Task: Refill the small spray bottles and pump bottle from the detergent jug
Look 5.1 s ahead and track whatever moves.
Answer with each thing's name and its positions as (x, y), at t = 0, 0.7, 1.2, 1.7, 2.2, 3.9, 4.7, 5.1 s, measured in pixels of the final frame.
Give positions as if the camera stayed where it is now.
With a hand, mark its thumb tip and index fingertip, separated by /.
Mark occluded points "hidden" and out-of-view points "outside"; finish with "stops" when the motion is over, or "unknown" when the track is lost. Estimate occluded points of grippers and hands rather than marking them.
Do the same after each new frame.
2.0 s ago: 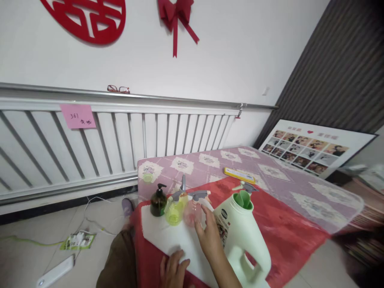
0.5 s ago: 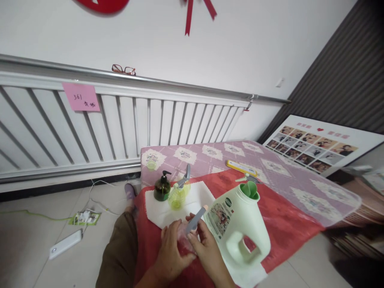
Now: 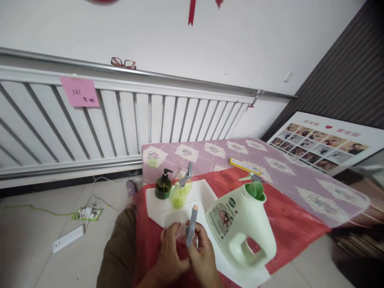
gray and peach trigger spray head: (192, 226) (191, 228) (187, 231) (186, 235) (189, 239) (198, 199) (197, 205) (197, 205)
right hand: (187, 235)/(187, 227) (186, 235)/(191, 228) (185, 236)/(191, 224) (185, 241)/(191, 222) (187, 240)/(191, 227) (191, 197)/(189, 202) (201, 224)/(197, 220) (268, 261)/(274, 252)

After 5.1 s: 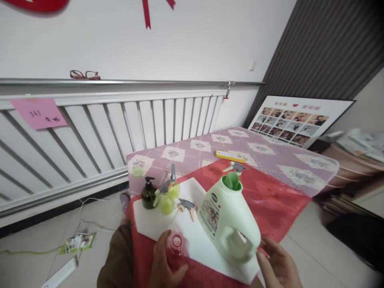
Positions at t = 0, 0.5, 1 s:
pink translucent spray bottle: (176, 250) (176, 247) (181, 236)
pale green detergent jug: (229, 218) (234, 219) (260, 240)
left hand: (178, 262)/(166, 233) (178, 261)/(165, 232) (183, 250)/(170, 222)
right hand: (254, 248)/(260, 236) (245, 228)/(246, 225) (279, 239)/(273, 228)

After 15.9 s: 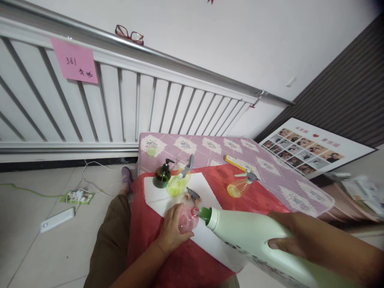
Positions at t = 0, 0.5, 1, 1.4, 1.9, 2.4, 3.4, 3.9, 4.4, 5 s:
gray and peach trigger spray head: (193, 194) (193, 194) (193, 194) (193, 194) (193, 194) (193, 194) (193, 194) (191, 195) (196, 187) (219, 201)
pale green detergent jug: hidden hidden (260, 228) (236, 200) stops
left hand: (188, 233)/(182, 205) (187, 233)/(181, 204) (185, 230)/(178, 204) (184, 229)/(178, 204) (183, 223)/(176, 203) (176, 205)/(175, 200) (177, 208)/(173, 206) (172, 211)/(173, 211) (176, 214)/(177, 211) (195, 245)/(197, 241)

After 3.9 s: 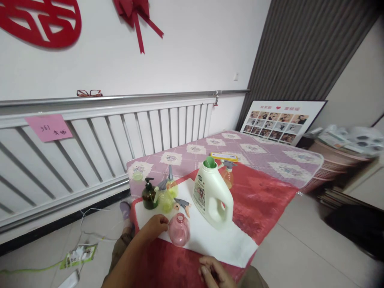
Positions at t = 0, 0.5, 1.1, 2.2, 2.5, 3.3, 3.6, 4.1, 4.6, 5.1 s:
gray and peach trigger spray head: (182, 204) (181, 193) (196, 198) (190, 183) (190, 194) (192, 204) (191, 206) (191, 210) (186, 211) (183, 215)
left hand: (166, 227)/(168, 226) (164, 228)/(167, 224) (183, 249)/(186, 245) (181, 239)/(168, 218) (181, 241)/(169, 219) (183, 242)/(170, 218) (183, 242)/(170, 218) (182, 243)/(170, 218) (181, 242)/(170, 218) (179, 241)/(170, 219)

